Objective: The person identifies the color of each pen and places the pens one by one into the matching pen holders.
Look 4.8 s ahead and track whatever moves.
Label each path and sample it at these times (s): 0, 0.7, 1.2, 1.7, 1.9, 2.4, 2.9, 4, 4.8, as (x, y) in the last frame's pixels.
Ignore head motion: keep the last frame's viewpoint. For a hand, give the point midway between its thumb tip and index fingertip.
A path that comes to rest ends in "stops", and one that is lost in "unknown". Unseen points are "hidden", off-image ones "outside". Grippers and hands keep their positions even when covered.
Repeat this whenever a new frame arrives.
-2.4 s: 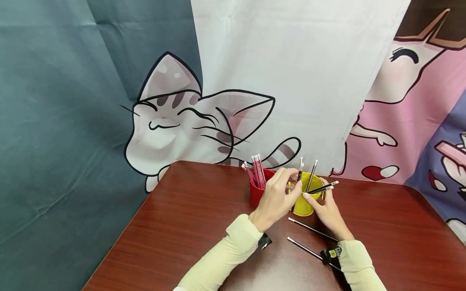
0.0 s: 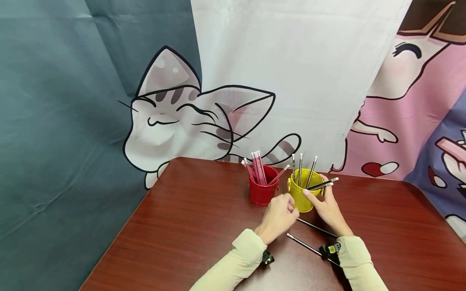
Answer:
black pencil with white eraser: (314, 251) (314, 251) (315, 250) (303, 263) (297, 261) (280, 262) (279, 245) (286, 202) (291, 188)
left hand: (295, 209) (299, 242) (302, 240) (289, 236) (286, 234) (285, 236) (285, 225) (289, 193) (294, 178)

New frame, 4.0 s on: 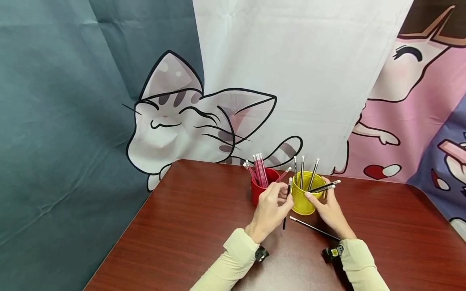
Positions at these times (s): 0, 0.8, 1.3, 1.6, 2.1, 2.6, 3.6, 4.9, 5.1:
black pencil with white eraser: (288, 204) (293, 189) (302, 163) (307, 158) (303, 166) (302, 177) (301, 183) (299, 177) (299, 177)
left hand: (291, 195) (296, 180) (306, 153) (310, 148) (307, 158) (304, 171) (303, 186) (300, 224) (296, 223)

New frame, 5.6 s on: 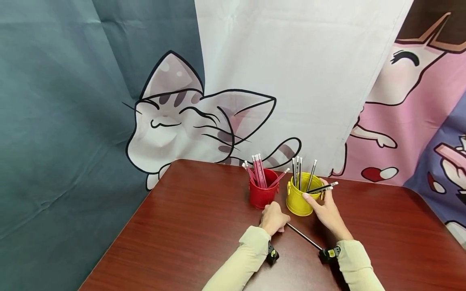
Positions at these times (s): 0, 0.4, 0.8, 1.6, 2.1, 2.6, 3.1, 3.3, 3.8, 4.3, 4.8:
black pencil with white eraser: (303, 235) (290, 240) (273, 247) (271, 242) (277, 227) (284, 207) (284, 203) (285, 199) (293, 175) (302, 161) (301, 166)
left hand: (285, 221) (276, 221) (272, 222) (277, 219) (281, 206) (288, 194) (288, 192) (289, 187) (298, 162) (307, 149) (306, 155)

